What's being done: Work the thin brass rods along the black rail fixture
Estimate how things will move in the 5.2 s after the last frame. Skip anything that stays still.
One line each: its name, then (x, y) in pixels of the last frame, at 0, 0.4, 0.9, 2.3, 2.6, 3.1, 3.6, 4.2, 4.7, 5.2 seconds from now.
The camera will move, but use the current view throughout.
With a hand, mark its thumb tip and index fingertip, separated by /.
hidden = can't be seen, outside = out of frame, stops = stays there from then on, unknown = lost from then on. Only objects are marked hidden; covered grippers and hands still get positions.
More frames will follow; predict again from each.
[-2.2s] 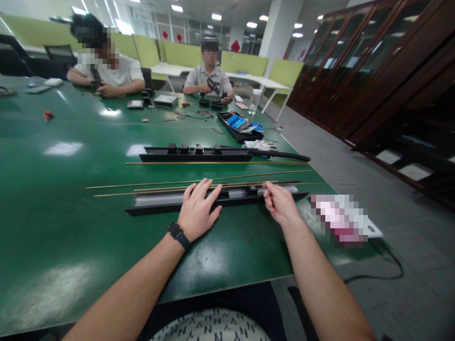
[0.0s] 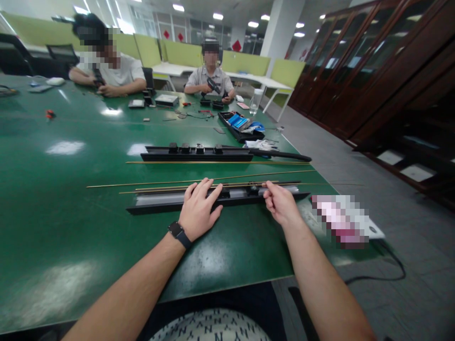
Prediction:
thin brass rod: (241, 185) (245, 185) (245, 185) (250, 185) (251, 184) (253, 185) (257, 184) (256, 184) (260, 184) (256, 185)

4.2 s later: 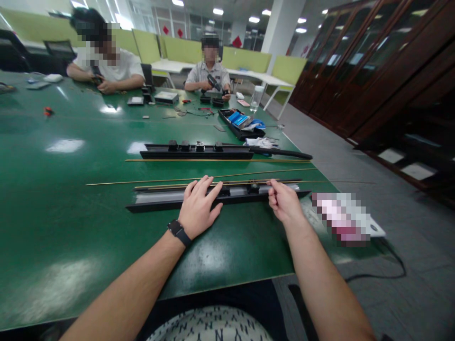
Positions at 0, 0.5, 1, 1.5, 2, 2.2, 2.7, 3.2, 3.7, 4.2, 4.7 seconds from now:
thin brass rod: (257, 182) (261, 182) (257, 182) (252, 182) (247, 182) (246, 182) (242, 183) (241, 182) (247, 183) (247, 183) (251, 183)

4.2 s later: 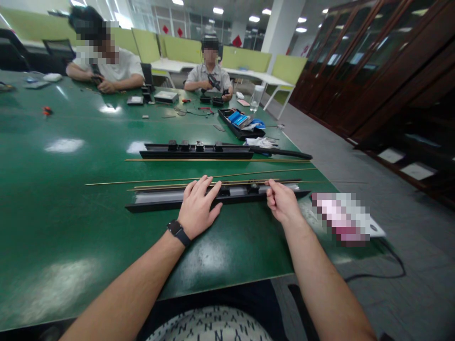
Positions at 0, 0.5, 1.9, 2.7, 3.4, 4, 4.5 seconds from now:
thin brass rod: (247, 183) (251, 182) (254, 183) (258, 182) stops

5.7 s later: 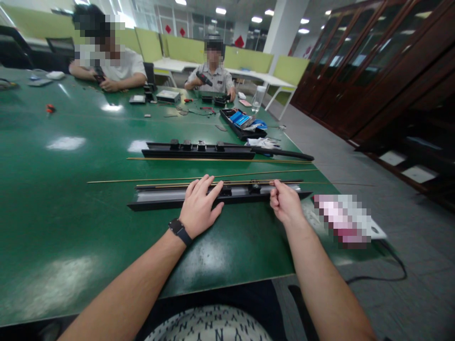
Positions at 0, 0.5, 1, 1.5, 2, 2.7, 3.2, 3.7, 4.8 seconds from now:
thin brass rod: (262, 183) (264, 183) (264, 183) (266, 183) (270, 183) (271, 183) (275, 183) (275, 182) (279, 183)

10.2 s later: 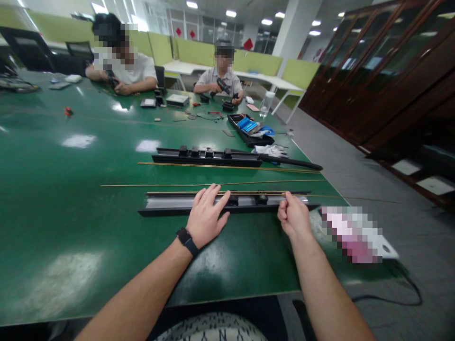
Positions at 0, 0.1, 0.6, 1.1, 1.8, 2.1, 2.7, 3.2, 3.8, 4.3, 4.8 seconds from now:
thin brass rod: (296, 195) (296, 195) (295, 194) (289, 195) (280, 194) (280, 194) (275, 195) (270, 194) (268, 192) (263, 193) (262, 194)
right hand: (286, 189)/(285, 195) (285, 189)/(284, 195) (281, 190)/(279, 196) (280, 190)/(279, 196) stops

